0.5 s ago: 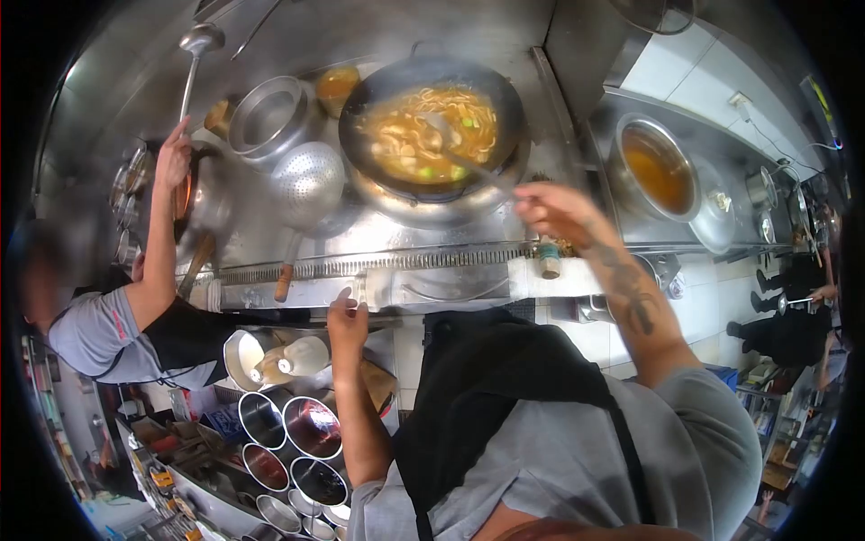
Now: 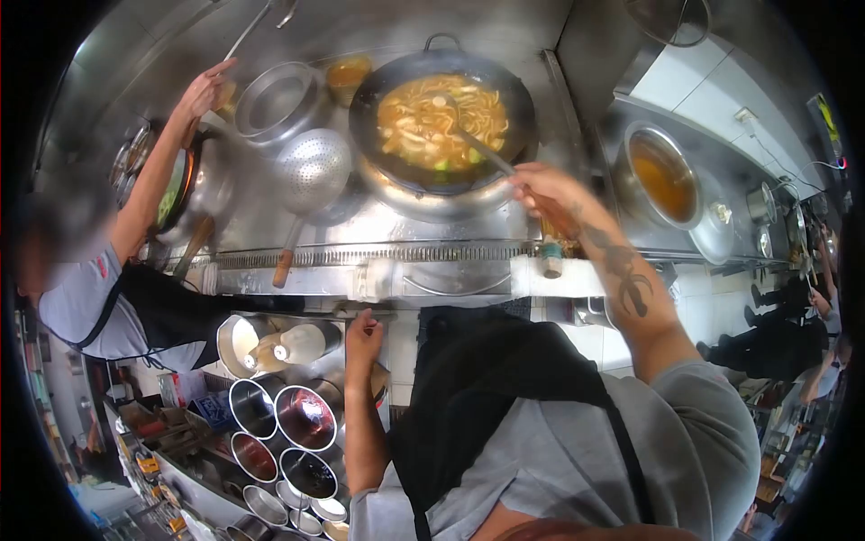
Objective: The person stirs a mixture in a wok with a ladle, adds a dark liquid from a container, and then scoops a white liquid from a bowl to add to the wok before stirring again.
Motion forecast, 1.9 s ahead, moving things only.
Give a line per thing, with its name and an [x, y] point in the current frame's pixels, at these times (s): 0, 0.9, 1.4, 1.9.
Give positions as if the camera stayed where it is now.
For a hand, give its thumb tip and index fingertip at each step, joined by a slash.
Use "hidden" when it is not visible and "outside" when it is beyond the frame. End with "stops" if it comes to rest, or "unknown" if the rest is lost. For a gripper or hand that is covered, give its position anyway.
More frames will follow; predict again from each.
long-handled steel ladle: [484, 150] [492, 145] [545, 100] [586, 79]
white cloth: hidden [443, 306] [456, 312] [459, 319]
left hand: [378, 327]/[369, 312] [422, 314]/[417, 313] [444, 341]/[440, 334] [442, 351]/[437, 345]
right hand: [512, 179]/[511, 184] [527, 171]/[514, 172] [591, 166]/[583, 143] [645, 179]/[639, 146]

